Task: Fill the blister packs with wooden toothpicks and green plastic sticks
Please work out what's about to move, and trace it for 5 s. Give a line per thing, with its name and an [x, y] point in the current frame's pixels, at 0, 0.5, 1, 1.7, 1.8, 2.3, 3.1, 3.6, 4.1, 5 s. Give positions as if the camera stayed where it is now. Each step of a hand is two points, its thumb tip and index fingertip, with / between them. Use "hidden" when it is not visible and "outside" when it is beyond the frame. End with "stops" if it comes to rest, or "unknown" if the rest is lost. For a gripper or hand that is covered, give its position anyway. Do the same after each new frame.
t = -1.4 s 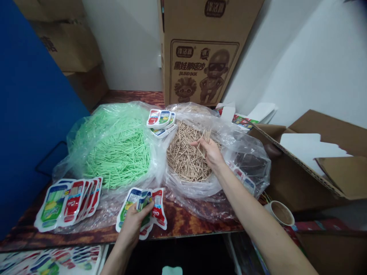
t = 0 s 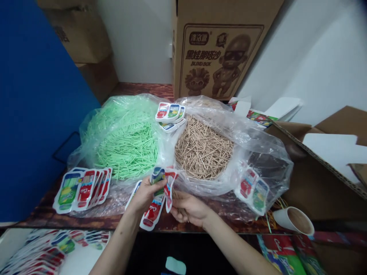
red and green soda-print pack: [163, 183] [165, 201] [144, 193] [143, 193] [143, 194] [147, 194] [156, 199] [165, 205] [168, 208] [160, 201]
bunch of wooden toothpicks: [180, 209] [180, 224] [180, 197] [180, 200] [180, 201] [181, 199] [183, 195] [176, 187] [180, 193] [164, 196]
left hand: [168, 183]/[165, 183] [167, 200]/[166, 198] [149, 193]/[148, 190] [148, 195]/[146, 191] [148, 195]/[146, 191] [150, 193]/[148, 191] [157, 200]/[155, 198] [166, 207]/[164, 204] [169, 207]/[167, 207] [160, 199]/[160, 198]
right hand: [170, 200]/[172, 202] [164, 214]/[166, 215] [175, 198]/[173, 201] [177, 201]/[172, 202] [177, 201]/[172, 203] [177, 200]/[172, 202] [182, 190]/[179, 192] [178, 178]/[178, 180] [184, 183]/[182, 186] [171, 197]/[165, 198]

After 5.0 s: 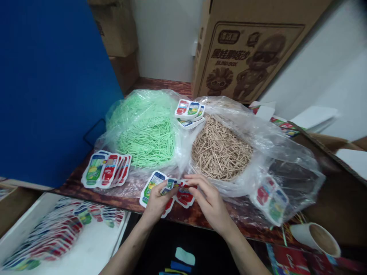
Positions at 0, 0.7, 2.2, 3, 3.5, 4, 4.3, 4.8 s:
red and green soda-print pack: [178, 191] [98, 165] stops
bunch of green plastic sticks: hidden hidden [171, 144] [180, 189] [193, 193] stops
left hand: [179, 189]/[178, 189] [99, 162]/[94, 160] [155, 178]/[160, 174] [179, 174]/[184, 170] [154, 183]/[150, 177] [152, 182]/[149, 181] [150, 180]/[148, 182] [148, 180]/[148, 181]
right hand: [193, 188]/[187, 188] [187, 193]/[182, 194] [169, 139]/[168, 142] [172, 188]/[175, 191] [189, 192]/[184, 195] stops

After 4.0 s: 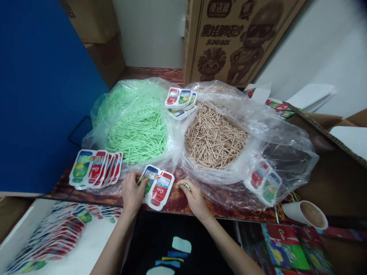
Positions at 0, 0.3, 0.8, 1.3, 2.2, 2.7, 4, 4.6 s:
red and green soda-print pack: [155, 186] [152, 185] [151, 183] [147, 185] [151, 184] [157, 187] [185, 200] [187, 203]
bunch of green plastic sticks: [186, 186] [186, 186] [187, 186] [181, 175] [179, 161] [192, 176] [193, 167] [184, 178]
left hand: [146, 177]/[142, 177] [142, 176]/[141, 179] [140, 176]/[140, 178] [138, 176]/[140, 176] [143, 175]/[145, 175] [148, 177]/[149, 176] [176, 183]/[178, 183] [182, 198]/[183, 191]
right hand: [182, 185]/[177, 188] [181, 185]/[177, 188] [182, 185]/[177, 188] [177, 176]/[173, 174] [171, 163]/[168, 163] [185, 177]/[178, 176] [186, 168]/[185, 168] [189, 184]/[178, 182]

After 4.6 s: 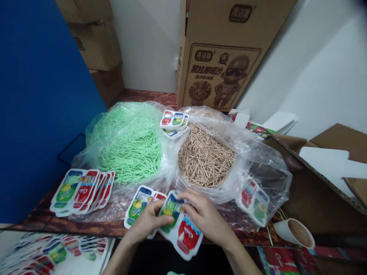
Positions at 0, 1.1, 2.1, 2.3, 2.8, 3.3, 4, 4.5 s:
red and green soda-print pack: [181, 225] [180, 214] [165, 208] [164, 208] [162, 206] [158, 207] [156, 209] [160, 209]
left hand: [176, 220]/[177, 213] [183, 214]/[179, 210] [169, 206]/[166, 210] [167, 206]/[164, 208] [165, 204]/[163, 205] [160, 206]/[158, 205] [160, 209]/[157, 205] [164, 208]/[161, 204]
right hand: [183, 205]/[172, 202] [183, 200]/[183, 210] [186, 181]/[184, 180] [185, 168]/[181, 168] [195, 162]/[199, 167] [192, 173]/[192, 173] [201, 164]/[201, 167] [208, 158]/[212, 161]

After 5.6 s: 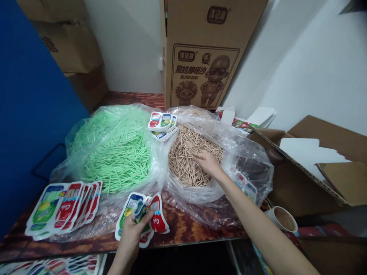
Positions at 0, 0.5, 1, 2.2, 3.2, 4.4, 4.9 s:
red and green soda-print pack: [151, 212] [156, 207] [158, 217] [142, 208] [147, 209] [166, 224] [157, 212]
bunch of wooden toothpicks: [198, 158] [192, 197] [181, 223] [178, 216] [176, 215] [175, 198] [164, 203]
left hand: [154, 211]/[150, 209] [159, 204]/[158, 192] [165, 215]/[166, 200] [146, 207]/[141, 203] [151, 208]/[149, 207] [169, 222]/[166, 223] [160, 211]/[160, 211]
right hand: [193, 159]/[197, 163] [182, 198]/[180, 202] [168, 217]/[168, 215] [172, 215]/[167, 220] [172, 216]/[167, 220] [174, 187]/[173, 192] [170, 204]/[164, 202]

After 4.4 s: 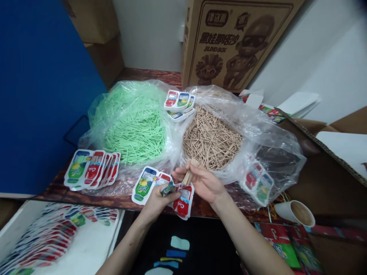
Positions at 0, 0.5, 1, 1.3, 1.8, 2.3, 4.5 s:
red and green soda-print pack: [177, 196] [170, 185] [165, 185] [139, 182] [81, 167] [86, 167] hidden
stack of filled soda-print packs: [93, 170] [93, 170] [93, 170] [93, 170] [95, 170] [93, 172] [57, 238]
bunch of wooden toothpicks: [189, 174] [178, 177] hidden hidden hidden hidden hidden
left hand: [180, 195]/[176, 196] [173, 185]/[172, 185] [167, 184]/[165, 185] [135, 180]/[131, 177] [81, 159]/[76, 158] [86, 170]/[80, 164] [55, 236]/[63, 216]
right hand: [188, 165]/[187, 169] [184, 179]/[178, 176] [176, 186]/[170, 184] [172, 183]/[166, 176] [114, 175]/[114, 169] [98, 170]/[108, 167] [77, 228]/[59, 227]

